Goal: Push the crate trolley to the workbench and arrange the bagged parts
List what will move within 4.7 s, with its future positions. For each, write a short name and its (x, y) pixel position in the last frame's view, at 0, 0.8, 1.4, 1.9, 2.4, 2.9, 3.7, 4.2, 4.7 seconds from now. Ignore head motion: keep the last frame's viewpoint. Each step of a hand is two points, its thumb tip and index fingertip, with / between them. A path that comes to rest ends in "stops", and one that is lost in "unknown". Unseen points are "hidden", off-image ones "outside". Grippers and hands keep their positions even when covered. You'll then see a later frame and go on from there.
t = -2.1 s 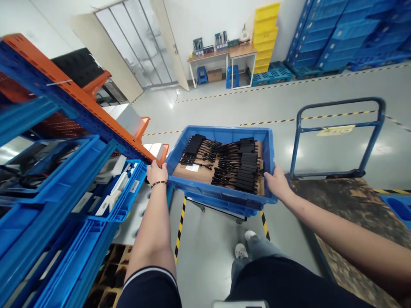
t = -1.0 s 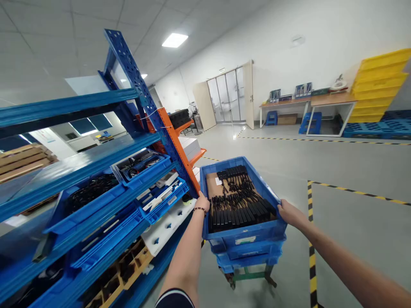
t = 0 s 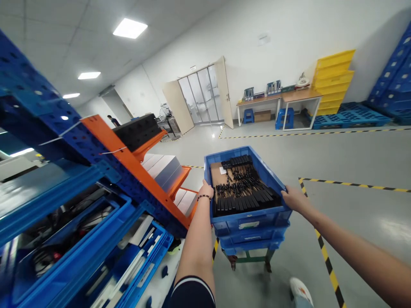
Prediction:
trolley stacked with blue crates of black parts: (244, 204) (231, 152) (218, 138) (207, 132) (196, 134) (182, 132) (162, 134) (152, 135) (144, 135)
left hand: (210, 186)/(203, 180) (208, 149)/(202, 149) (202, 138)/(196, 138) (194, 133)/(189, 134) unknown
right hand: (282, 191)/(282, 192) (247, 138)/(246, 141) (228, 127)/(227, 128) (212, 123)/(212, 125) (199, 123)/(199, 125) (185, 125)/(185, 127) (166, 129)/(166, 130) (157, 130)/(157, 131) (147, 131)/(149, 132)

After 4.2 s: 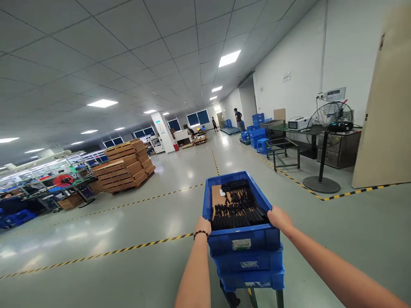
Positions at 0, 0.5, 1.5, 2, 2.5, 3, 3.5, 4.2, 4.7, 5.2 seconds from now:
trolley stacked with blue crates of black parts: (240, 231) (229, 187) (220, 155) (218, 150) (217, 146) (215, 141) (214, 139) (212, 136) stops
left hand: (206, 221)/(205, 222) (208, 182)/(207, 185) (208, 154)/(208, 156) (208, 148)/(208, 149) (209, 144)/(209, 145) (208, 141)/(208, 142) (208, 138)/(208, 139) (207, 136)/(207, 137) stops
right hand: (273, 213)/(271, 214) (244, 175)/(248, 178) (228, 149)/(230, 152) (225, 144)/(227, 146) (223, 141)/(226, 143) (221, 137)/(222, 139) (219, 135)/(220, 136) (216, 133)/(217, 134) stops

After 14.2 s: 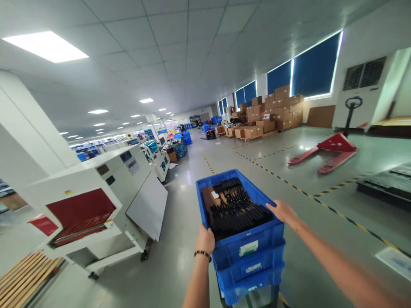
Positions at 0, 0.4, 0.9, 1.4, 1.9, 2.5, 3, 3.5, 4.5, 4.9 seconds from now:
trolley stacked with blue crates of black parts: (241, 233) (227, 186) (216, 162) (209, 153) (202, 146) (196, 141) (193, 139) (191, 136) (188, 133) (187, 133)
left hand: (207, 227)/(207, 228) (206, 185)/(206, 187) (201, 162)/(201, 163) (197, 152)/(197, 153) (193, 145)/(193, 146) (189, 141)/(189, 142) (187, 138)/(187, 139) (186, 136)/(186, 137) (184, 133)/(184, 134) (183, 133)/(183, 133)
right hand: (266, 204)/(271, 205) (242, 171)/(245, 173) (225, 154)/(227, 156) (216, 146)/(218, 148) (208, 140)/(209, 141) (202, 137)/(202, 138) (198, 135)/(199, 136) (195, 133)/(196, 134) (191, 131)/(192, 132) (190, 131)/(191, 131)

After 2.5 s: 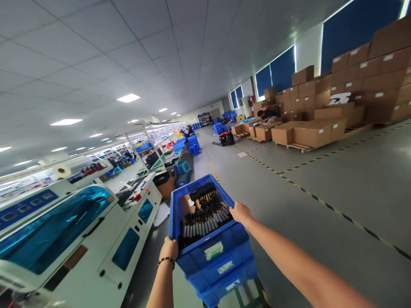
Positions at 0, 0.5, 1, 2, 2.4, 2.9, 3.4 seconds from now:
trolley stacked with blue crates of black parts: (209, 238) (199, 184) (195, 164) (191, 147) (191, 145) (191, 141) (191, 138)
left hand: (173, 238)/(174, 239) (179, 184)/(180, 185) (181, 165)/(182, 166) (183, 148)/(183, 149) (184, 145)/(184, 146) (185, 141)/(185, 142) (186, 139)/(186, 140)
right hand: (231, 206)/(234, 207) (211, 169)/(214, 171) (204, 155)/(205, 156) (197, 143)/(198, 144) (196, 140)/(197, 141) (195, 137)/(196, 138) (195, 135)/(196, 136)

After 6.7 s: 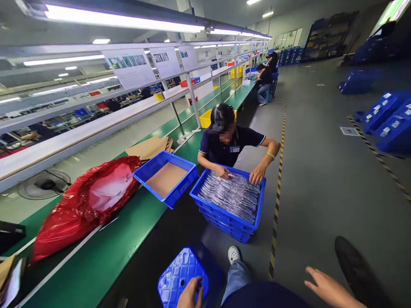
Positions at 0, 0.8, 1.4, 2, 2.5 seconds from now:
left hand: (200, 285)/(203, 279) (211, 227)/(213, 227) (246, 214)/(247, 211) (252, 217)/(247, 212) (251, 216)/(246, 209)
right hand: (306, 281)/(302, 275) (271, 215)/(269, 214) (250, 204)/(249, 202) (248, 204)/(245, 200) (247, 205)/(243, 197)

